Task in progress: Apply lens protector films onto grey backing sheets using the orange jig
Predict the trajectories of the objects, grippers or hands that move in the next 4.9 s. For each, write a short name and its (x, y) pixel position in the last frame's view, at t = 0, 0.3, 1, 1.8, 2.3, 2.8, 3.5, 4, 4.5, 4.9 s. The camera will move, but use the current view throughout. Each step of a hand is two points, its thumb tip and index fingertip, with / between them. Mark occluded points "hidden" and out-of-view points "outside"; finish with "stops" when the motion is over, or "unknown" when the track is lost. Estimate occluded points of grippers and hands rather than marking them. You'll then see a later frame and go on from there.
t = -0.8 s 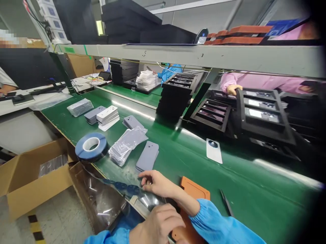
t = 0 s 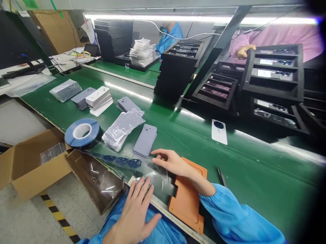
round black lens protector film: hidden hidden hidden (132, 168) (133, 163) (133, 163) (144, 166) (188, 188) (206, 174) (200, 175)
clear carrier strip of lens films: (125, 163) (125, 163) (125, 163) (118, 166) (116, 161) (113, 162) (112, 167) (111, 163) stops
left hand: (157, 214)/(156, 186) (171, 219)/(168, 184) (167, 232)/(163, 193) (127, 174)/(128, 173) (133, 169)/(131, 170) (130, 167)/(133, 173) (131, 173)/(136, 190) (179, 182)/(181, 191) (187, 215)/(193, 197) (193, 221)/(200, 210)
right hand: (151, 159)/(150, 155) (173, 158)/(171, 151) (176, 206)/(177, 193) (155, 180)/(153, 173) (135, 169)/(135, 156) (134, 172)/(127, 160) (154, 169)/(146, 170) (209, 201)/(194, 196) (215, 178)/(209, 180) (207, 178)/(203, 169)

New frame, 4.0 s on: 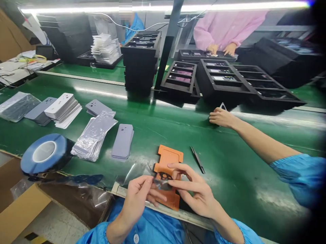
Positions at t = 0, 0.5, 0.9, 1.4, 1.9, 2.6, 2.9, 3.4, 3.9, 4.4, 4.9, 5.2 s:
round black lens protector film: (163, 178) (178, 159) (176, 161) (172, 162) stops
left hand: (153, 176)/(159, 183) (170, 202)/(173, 184) (174, 207)/(179, 195) (164, 171)/(167, 165) (168, 173)/(169, 161) (166, 174)/(169, 161) (165, 173)/(168, 161) (163, 174)/(168, 161) (165, 173)/(168, 160) (164, 174)/(168, 161) (164, 173)/(168, 161) (153, 177)/(158, 167)
right hand: (181, 185)/(167, 186) (185, 161)/(181, 163) (180, 162)/(177, 155) (179, 162)/(174, 154) (178, 162)/(174, 153) (180, 161)/(178, 152) (182, 161)/(179, 152) (178, 155)/(178, 154) (176, 155)/(178, 154) (176, 155)/(178, 154) (178, 155)/(178, 154) (179, 154)/(177, 154)

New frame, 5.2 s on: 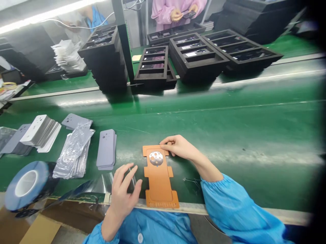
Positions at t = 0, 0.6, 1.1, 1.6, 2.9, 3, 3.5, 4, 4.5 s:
phone back panel, grey inside and white outside: (106, 148) (106, 148) (106, 149) (109, 148) (156, 177) (156, 176) (155, 177) (154, 176) (151, 172)
clear carrier strip of lens films: (76, 191) (68, 210) (70, 221) (85, 222) hidden hidden hidden hidden hidden
left hand: (135, 180)/(137, 169) (97, 204)/(103, 208) (99, 224)/outside (91, 224)/(97, 237) (160, 206)/(159, 189) stops
right hand: (161, 147)/(161, 148) (148, 147)/(149, 148) (106, 148)/(109, 133) (109, 143)/(110, 131) (158, 157)/(156, 152) (159, 157)/(156, 151) (160, 158)/(156, 152) (160, 159)/(155, 151) (145, 183)/(146, 159)

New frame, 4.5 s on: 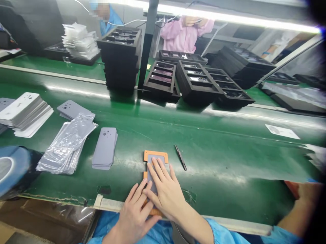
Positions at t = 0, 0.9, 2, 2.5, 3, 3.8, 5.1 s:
phone back panel, grey inside and white outside: (155, 178) (139, 186) hidden (194, 115) stops
round black lens protector film: hidden hidden hidden hidden hidden outside (98, 195)
clear carrier strip of lens films: hidden hidden hidden (6, 192) (25, 196) outside outside
left hand: (159, 213)/(156, 196) (130, 184)/(132, 168) outside (18, 199)/outside (40, 195)/(38, 193) outside (54, 229)/(61, 226)
right hand: (144, 188)/(147, 164) (153, 200)/(149, 180) unknown

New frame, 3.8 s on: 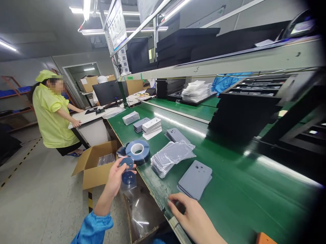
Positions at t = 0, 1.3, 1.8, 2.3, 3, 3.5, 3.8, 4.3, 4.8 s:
round black lens protector film: (127, 165) (200, 215) outside outside outside outside outside outside outside
clear carrier strip of lens films: (128, 178) (141, 181) (157, 185) hidden hidden hidden hidden hidden hidden
left hand: (128, 162)/(127, 158) (163, 202)/(162, 205) outside outside outside outside stops
right hand: (169, 201)/(166, 202) (216, 235)/(205, 226) outside outside outside outside outside outside outside

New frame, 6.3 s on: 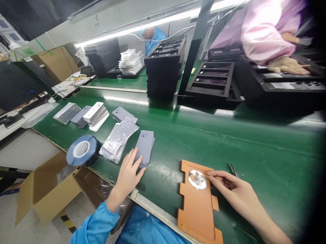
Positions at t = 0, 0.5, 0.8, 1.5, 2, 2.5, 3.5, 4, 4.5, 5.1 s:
phone back panel, grey inside and white outside: (144, 147) (170, 174) (200, 192) (202, 199) (198, 188) (201, 192) (189, 135) (208, 121) (197, 128) (197, 128)
clear carrier strip of lens films: hidden hidden hidden hidden hidden hidden hidden hidden (80, 166) (88, 193)
left hand: (142, 167)/(144, 158) (159, 191)/(169, 192) (195, 227)/(203, 223) (194, 232)/(202, 229) (196, 232)/(202, 229) (193, 233)/(203, 226) (135, 176)/(135, 167) (82, 186)/(79, 186) (82, 164)/(79, 162) (83, 187)/(91, 186)
right hand: (207, 176)/(206, 176) (208, 173)/(201, 165) (208, 180)/(204, 158) (211, 189)/(205, 169) (177, 198)/(188, 174) (199, 202)/(203, 183) (196, 143)/(199, 139) (208, 124)/(213, 129) (172, 133)/(177, 133) (148, 163)/(152, 157)

